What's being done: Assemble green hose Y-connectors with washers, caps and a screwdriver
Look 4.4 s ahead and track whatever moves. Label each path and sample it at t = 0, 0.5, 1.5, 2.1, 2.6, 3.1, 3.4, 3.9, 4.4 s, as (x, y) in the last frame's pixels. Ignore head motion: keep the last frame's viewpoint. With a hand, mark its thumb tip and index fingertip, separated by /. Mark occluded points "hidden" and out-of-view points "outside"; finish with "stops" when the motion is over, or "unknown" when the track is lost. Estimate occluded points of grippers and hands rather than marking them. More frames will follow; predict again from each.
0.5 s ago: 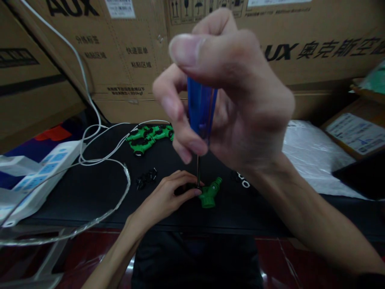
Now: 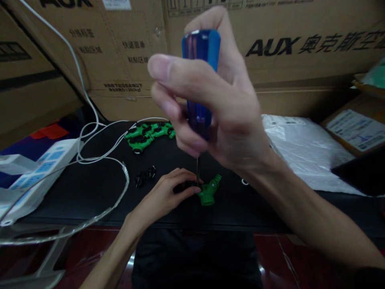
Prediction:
blue-handled screwdriver: (200, 112) (202, 116) (206, 106) (216, 99) hidden (195, 96) (197, 91) hidden (198, 104)

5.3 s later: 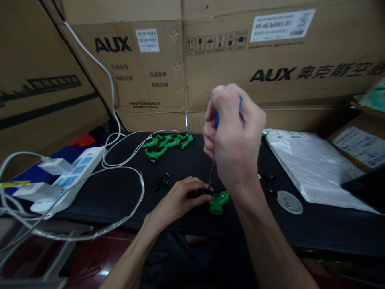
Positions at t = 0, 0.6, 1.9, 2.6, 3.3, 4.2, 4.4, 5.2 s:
blue-handled screwdriver: (217, 132) (345, 163) (281, 218) (259, 210) (260, 211) (252, 207) (252, 206) (245, 203)
small black valve knob: hidden hidden (179, 173) (200, 182) (205, 183) (231, 192) (231, 191) (221, 194)
left hand: (211, 199)/(213, 194) (171, 184)/(168, 169) (182, 177)/(177, 167) (200, 187)/(203, 177) (209, 191)/(207, 176) (222, 196)/(232, 195) (211, 198)/(231, 198) (219, 196)/(230, 182)
right hand: (209, 93)/(216, 121) (280, 140)/(292, 168) (259, 201)/(262, 222) (246, 189)/(247, 204) (246, 189)/(246, 201) (233, 190)/(221, 181) (232, 191)/(221, 181) (223, 190)/(219, 191)

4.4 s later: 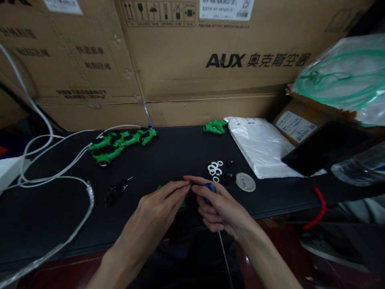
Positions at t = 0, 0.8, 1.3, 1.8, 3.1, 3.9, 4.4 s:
blue-handled screwdriver: (211, 197) (204, 196) (201, 195) (201, 196) (215, 193) (224, 155) (217, 139)
green hose Y-connector: (182, 200) (176, 199) (175, 202) (172, 199) (173, 202) (173, 202) (177, 201)
small black valve knob: (191, 186) (180, 191) (180, 194) (175, 193) (179, 197) (179, 197) (182, 195)
left hand: (169, 199)/(191, 193) (180, 193)/(188, 177) (182, 199)/(190, 180) (176, 199)/(180, 184) (125, 180)/(128, 181) (175, 190)/(182, 189) (178, 192)/(185, 184)
right hand: (191, 186)/(184, 176) (179, 187)/(181, 188) (177, 188)/(183, 191) (176, 190)/(182, 192) (192, 180)/(190, 182) (203, 114)/(190, 127) (191, 81)/(186, 100)

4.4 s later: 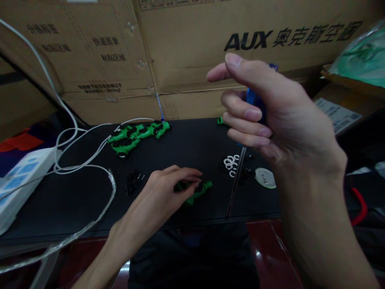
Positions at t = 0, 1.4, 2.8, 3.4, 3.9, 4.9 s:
blue-handled screwdriver: (250, 124) (245, 73) hidden hidden (197, 101) (208, 106)

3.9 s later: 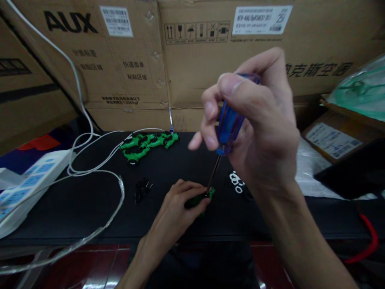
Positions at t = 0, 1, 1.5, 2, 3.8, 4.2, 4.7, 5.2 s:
blue-handled screwdriver: (228, 131) (233, 133) (216, 123) (235, 112) (220, 123) (216, 114) (221, 117) (212, 132)
right hand: (216, 84)/(257, 83) (283, 46)/(259, 90) unknown

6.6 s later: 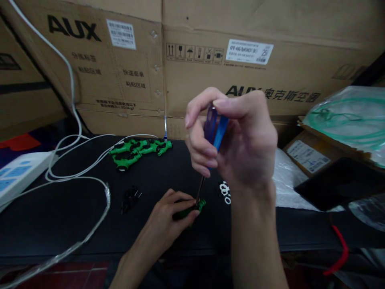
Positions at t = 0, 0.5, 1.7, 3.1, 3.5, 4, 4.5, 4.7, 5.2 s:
blue-handled screwdriver: (213, 140) (224, 134) (213, 140) (215, 132) (196, 148) (297, 193) (285, 196) stops
left hand: (196, 211)/(201, 206) (197, 214)/(203, 208) (198, 214)/(202, 208) (197, 215)/(201, 207) (196, 213)/(199, 208) (197, 212)/(200, 199) (211, 189)/(213, 186) (220, 182)/(224, 179) (214, 177)/(214, 176)
right hand: (208, 104)/(208, 125) (240, 98)/(227, 125) (216, 96)/(212, 127) (210, 89)/(210, 127) (176, 110)/(191, 141) (300, 205)/(284, 190) (301, 221)/(282, 200) (309, 229)/(295, 209) (206, 218)/(199, 196)

